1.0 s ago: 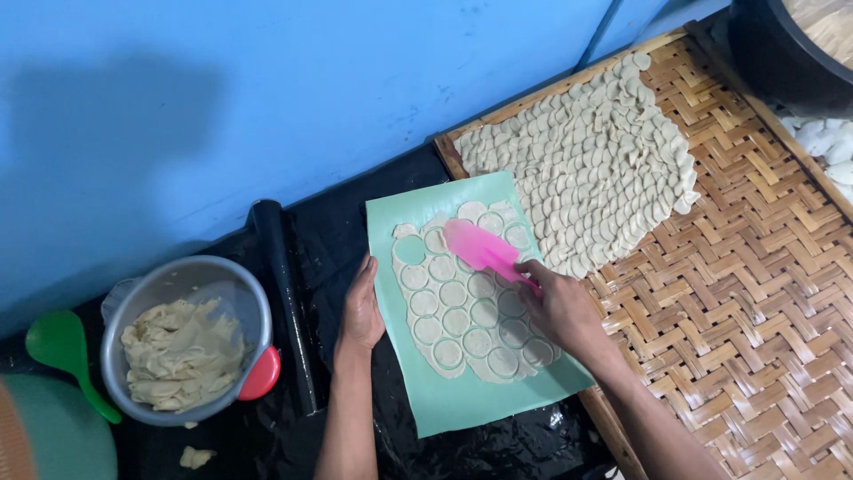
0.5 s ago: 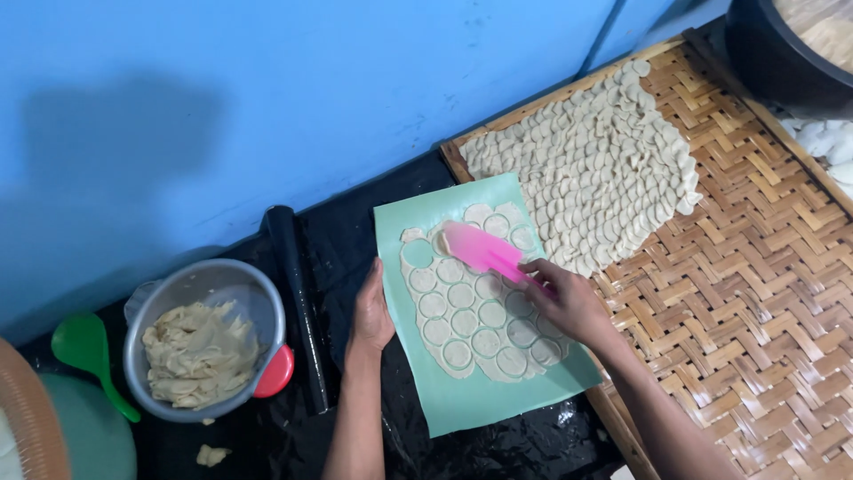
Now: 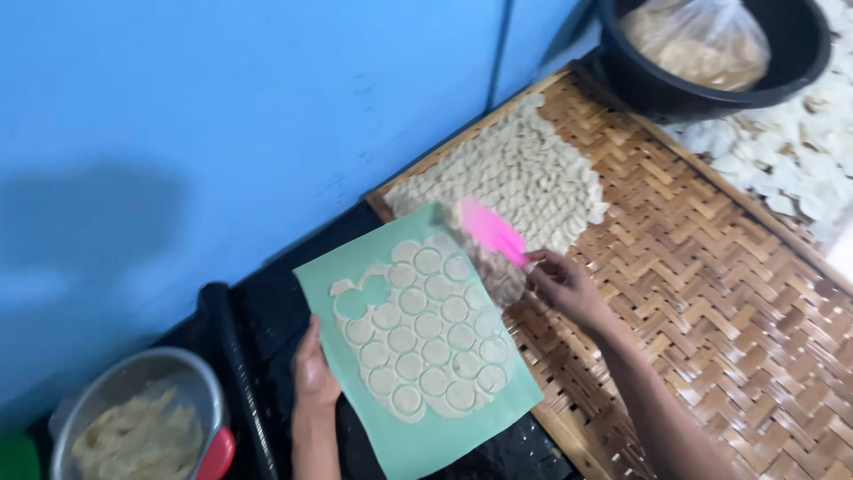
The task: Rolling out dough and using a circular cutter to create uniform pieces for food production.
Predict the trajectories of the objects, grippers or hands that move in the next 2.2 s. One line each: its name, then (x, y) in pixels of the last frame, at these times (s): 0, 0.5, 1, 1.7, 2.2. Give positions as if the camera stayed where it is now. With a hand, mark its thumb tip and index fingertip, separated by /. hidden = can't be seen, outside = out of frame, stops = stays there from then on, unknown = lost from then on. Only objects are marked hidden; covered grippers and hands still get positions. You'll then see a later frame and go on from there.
pink spatula: (497, 235) (570, 121) (560, 119) (504, 245) (508, 266)
green sheet with cut dough circles: (417, 337) (432, 332) (433, 332) (447, 335) (446, 336)
round dough piece: (467, 213) (549, 104) hidden hidden hidden
left hand: (314, 318)/(338, 301) (327, 306)/(352, 293) (327, 305)/(354, 292) (335, 294)/(365, 281) (334, 297)/(363, 284)
right hand: (526, 272)/(519, 267) (579, 152)/(587, 147) (563, 144)/(578, 138) (532, 277)/(534, 261) (532, 299)/(538, 283)

